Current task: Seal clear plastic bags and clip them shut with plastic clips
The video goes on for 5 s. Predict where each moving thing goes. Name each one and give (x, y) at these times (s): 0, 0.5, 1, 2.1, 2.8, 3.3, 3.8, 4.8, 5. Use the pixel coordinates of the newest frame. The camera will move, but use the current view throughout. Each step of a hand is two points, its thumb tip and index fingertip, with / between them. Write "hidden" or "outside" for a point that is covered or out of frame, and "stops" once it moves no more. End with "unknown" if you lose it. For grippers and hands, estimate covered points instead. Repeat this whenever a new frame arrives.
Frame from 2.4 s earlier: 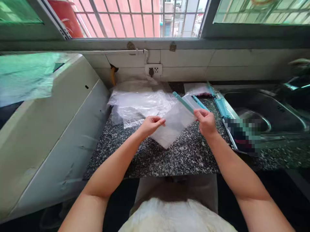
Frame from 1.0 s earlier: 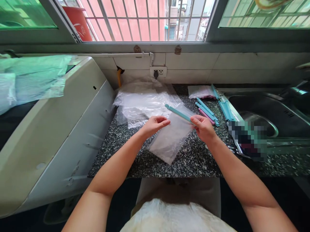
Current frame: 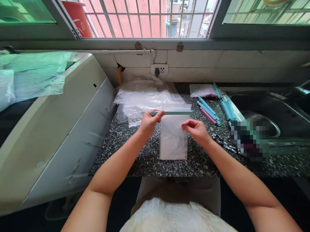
small clear plastic bag with teal clip: (174, 131) (173, 126) (171, 122) (163, 108) (164, 106) (164, 107) (166, 109) (172, 128) (171, 132)
left hand: (166, 111)/(162, 114) (161, 107)/(157, 112) (156, 102)/(153, 111) (142, 96)/(142, 106) (142, 96)/(142, 105) (142, 98)/(142, 104) (144, 98)/(144, 104) (162, 105)/(157, 113) (165, 110)/(160, 115)
right hand: (180, 125)/(183, 128) (179, 126)/(182, 129) (177, 129)/(180, 132) (178, 127)/(181, 130) (179, 127)/(182, 129) (175, 133)/(177, 135) (172, 136)/(174, 139) (180, 125)/(183, 124) (181, 124)/(184, 127)

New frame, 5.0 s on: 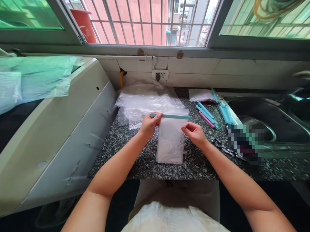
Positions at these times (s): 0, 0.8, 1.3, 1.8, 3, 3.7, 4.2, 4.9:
small clear plastic bag with teal clip: (171, 135) (168, 148) (172, 138) (198, 109) (201, 93) stops
left hand: (165, 113)/(161, 118) (177, 126)/(170, 127) (181, 128)/(176, 128) (182, 114)/(181, 114) (189, 91)/(188, 89) (187, 93)/(185, 91) (161, 96)/(163, 97) (149, 116)/(149, 116)
right hand: (181, 127)/(183, 130) (180, 130)/(181, 128) (185, 126)/(189, 129) (212, 103)/(217, 107) (214, 90)/(214, 92) (215, 95)/(215, 94) (190, 95)/(189, 95) (165, 108)/(164, 110)

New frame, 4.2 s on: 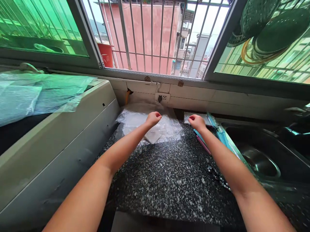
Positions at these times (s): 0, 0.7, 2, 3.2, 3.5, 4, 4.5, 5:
large clear zip bag: (150, 128) (146, 128) (163, 161) (170, 175) (171, 167) (167, 153) (164, 148) (168, 145)
left hand: (161, 117)/(162, 118) (147, 136)/(147, 135) (160, 137)/(155, 138) (165, 148)/(158, 150) (163, 150)/(157, 150) (156, 145)/(151, 147) (152, 143)/(148, 146) (153, 145)/(149, 147)
right hand: (189, 118)/(188, 118) (163, 128)/(162, 131) (194, 152)/(193, 155) (180, 143)/(180, 147) (185, 139)/(184, 142) (178, 131)/(178, 134) (175, 128)/(175, 131) (180, 126)/(181, 128)

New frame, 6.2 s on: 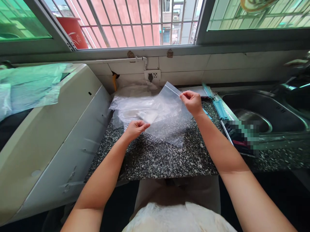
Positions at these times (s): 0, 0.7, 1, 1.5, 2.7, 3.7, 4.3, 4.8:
large clear zip bag: (168, 115) (168, 116) (165, 119) (160, 133) (155, 146) (156, 140) (154, 139) (153, 134)
left hand: (151, 125)/(143, 131) (152, 128)/(147, 131) (146, 126)/(148, 126) (149, 125)/(146, 127) (144, 120)/(142, 124) (144, 122)/(144, 125) (142, 121)/(142, 124) (139, 119)/(139, 122)
right hand: (180, 95)/(180, 98) (179, 95)/(180, 99) (175, 96)/(177, 99) (162, 110)/(164, 114) (156, 122)/(158, 124) (162, 119)/(163, 121) (160, 117)/(160, 113) (161, 114)/(164, 116)

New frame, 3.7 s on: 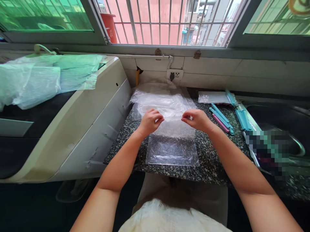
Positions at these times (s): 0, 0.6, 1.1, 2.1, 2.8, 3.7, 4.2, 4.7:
large clear zip bag: (172, 139) (172, 137) (172, 132) (166, 117) (164, 112) (163, 109) (163, 111) (164, 117)
left hand: (164, 118)/(163, 121) (163, 117)/(162, 120) (161, 115)/(160, 118) (152, 106)/(148, 108) (144, 103)/(143, 105) (144, 101)/(141, 103) (145, 102)/(143, 104) (151, 106)/(148, 108)
right hand: (181, 119)/(182, 121) (181, 116)/(182, 112) (183, 113)/(185, 116) (182, 117)/(184, 118) (188, 111)/(189, 114) (176, 122)/(178, 124) (179, 121)/(181, 123) (186, 117)/(186, 117)

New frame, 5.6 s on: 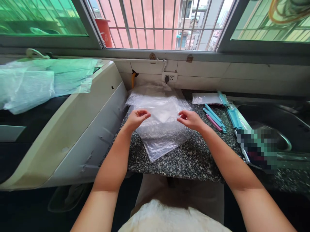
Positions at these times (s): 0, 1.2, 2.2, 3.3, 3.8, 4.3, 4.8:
large clear zip bag: (162, 131) (165, 144) (172, 141) (177, 144) stops
left hand: (153, 115)/(150, 115) (162, 125)/(161, 126) (158, 119)/(157, 122) (165, 124)/(164, 125) stops
right hand: (177, 119)/(177, 118) (175, 124)/(175, 126) (179, 123)/(179, 122) (169, 124)/(169, 126) stops

